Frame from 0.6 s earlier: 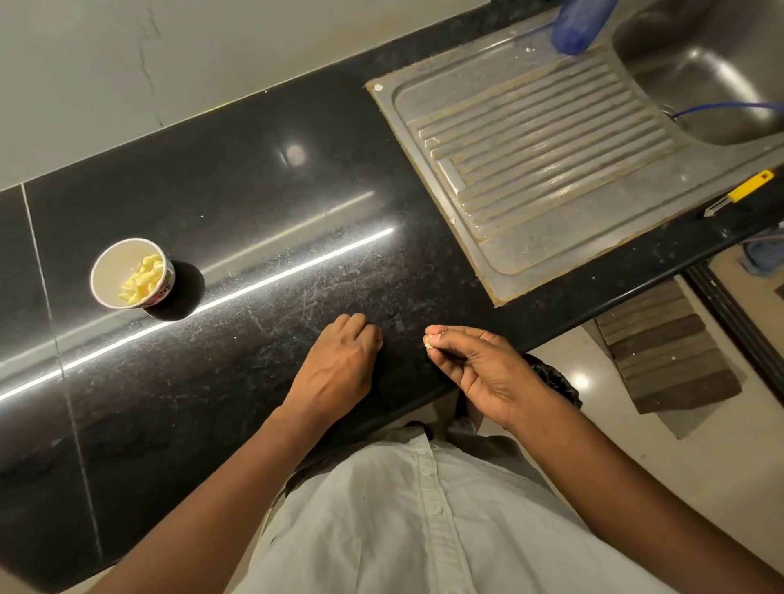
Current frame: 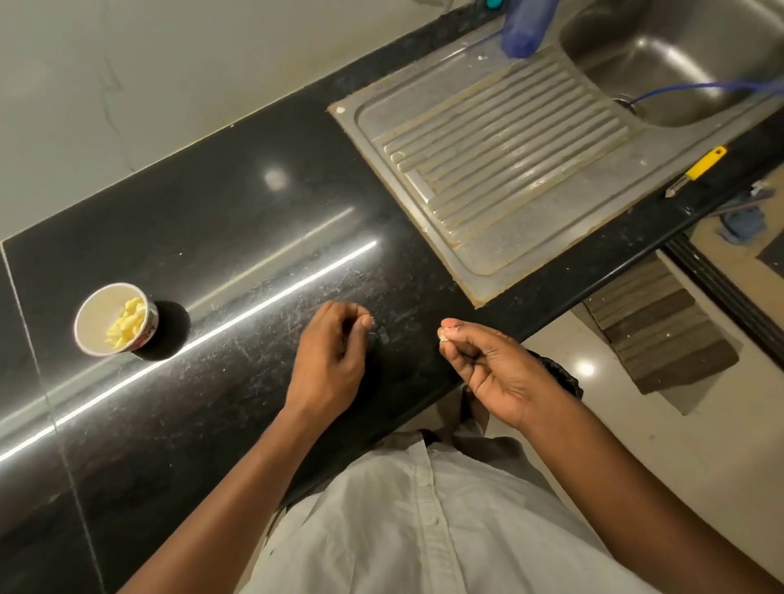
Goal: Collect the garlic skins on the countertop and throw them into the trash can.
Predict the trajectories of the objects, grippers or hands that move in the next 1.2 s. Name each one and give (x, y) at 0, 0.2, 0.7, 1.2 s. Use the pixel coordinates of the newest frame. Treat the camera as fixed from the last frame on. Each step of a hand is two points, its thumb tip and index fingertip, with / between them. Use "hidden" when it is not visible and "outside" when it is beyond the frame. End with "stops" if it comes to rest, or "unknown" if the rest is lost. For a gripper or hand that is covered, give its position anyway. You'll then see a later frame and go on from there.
bunch of white garlic skins: (442, 334) (509, 326) (683, 372) (577, 390)
left hand: (367, 318)/(370, 323) (476, 303)/(481, 307) (665, 341)/(671, 350) (556, 387)/(550, 388)
right hand: (446, 334)/(444, 324) (515, 326)/(512, 315) (687, 374)/(689, 368) (576, 395)/(581, 389)

